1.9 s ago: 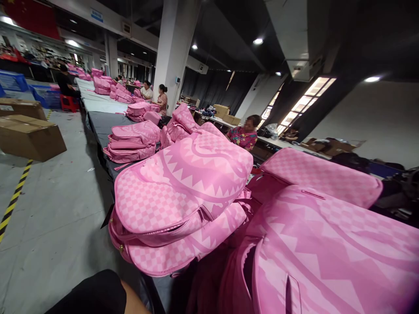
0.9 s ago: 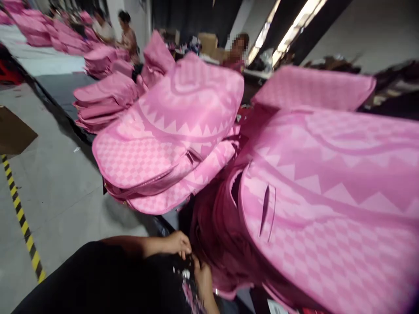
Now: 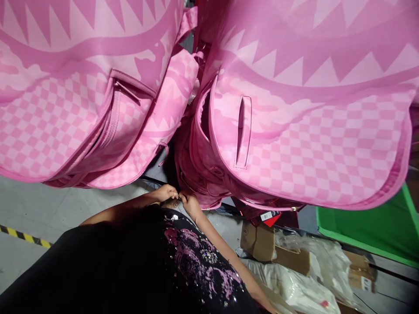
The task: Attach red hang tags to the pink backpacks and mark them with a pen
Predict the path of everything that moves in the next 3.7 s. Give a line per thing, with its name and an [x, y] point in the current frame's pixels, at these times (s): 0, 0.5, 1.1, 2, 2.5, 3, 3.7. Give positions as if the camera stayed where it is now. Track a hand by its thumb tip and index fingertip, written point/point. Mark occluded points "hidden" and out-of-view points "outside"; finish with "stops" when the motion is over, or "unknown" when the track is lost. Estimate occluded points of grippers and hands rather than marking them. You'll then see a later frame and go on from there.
left hand: [177, 195]/[177, 198] [178, 199]/[176, 198] [179, 196]/[177, 197] [181, 192]/[180, 192] [183, 188]/[183, 189] [180, 195]/[180, 199] [181, 197]/[180, 200]

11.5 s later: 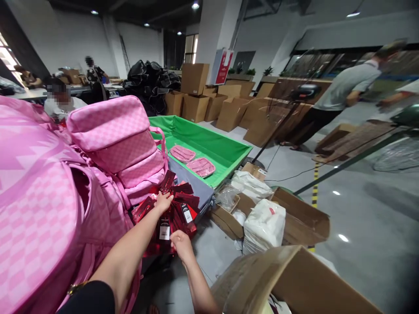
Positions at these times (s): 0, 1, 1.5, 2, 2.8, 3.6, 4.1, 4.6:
red hang tag with string: [174, 245] outside outside outside hidden hidden hidden hidden
left hand: [173, 195]/[170, 192] outside outside outside outside outside outside outside
right hand: [172, 232]/[171, 237] outside outside unknown

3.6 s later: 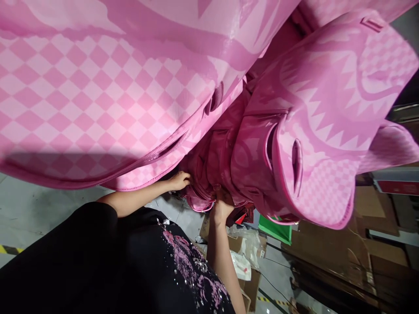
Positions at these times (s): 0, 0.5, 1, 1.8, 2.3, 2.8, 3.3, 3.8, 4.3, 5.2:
red hang tag with string: hidden hidden hidden [185, 174] [186, 174] [191, 172] [198, 183] [205, 196] [226, 223] hidden
left hand: [189, 182]/[192, 183] [190, 178]/[192, 178] [187, 175]/[189, 176] [179, 174]/[187, 175] [181, 175]/[186, 175] [190, 170]/[191, 171] unknown
right hand: [221, 187]/[214, 191] [194, 197]/[191, 195] unknown

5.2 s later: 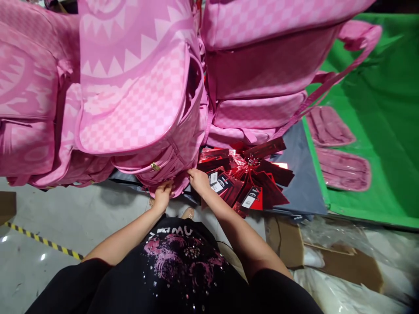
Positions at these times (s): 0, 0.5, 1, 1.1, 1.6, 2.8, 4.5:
red hang tag with string: hidden hidden [192, 184] [190, 188] [183, 191] [175, 195] [176, 197]
left hand: [171, 185]/[173, 182] [171, 184]/[171, 183] [163, 187]/[165, 186] [163, 188]/[165, 186] [166, 190]/[171, 189] [167, 189]/[171, 190] [171, 188]/[174, 188]
right hand: [191, 176]/[184, 175] [179, 181]/[171, 182] [192, 179]/[188, 181] [195, 184]/[191, 185] [186, 182]/[185, 182] [171, 186]/[172, 189] unknown

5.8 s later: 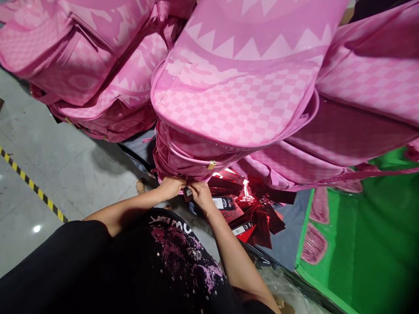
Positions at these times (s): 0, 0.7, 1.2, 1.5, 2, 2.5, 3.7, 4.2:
left hand: [183, 186]/[184, 189] [184, 187]/[183, 189] [182, 185]/[182, 187] [182, 183]/[183, 185] [181, 187]/[184, 190] [183, 192]/[187, 193] [191, 188]/[192, 191] unknown
right hand: [188, 187]/[186, 189] [186, 188]/[185, 191] [186, 184]/[184, 189] [187, 183]/[183, 185] [187, 186]/[186, 190] [188, 189]/[184, 188] [201, 189]/[193, 186] [200, 188]/[197, 184]

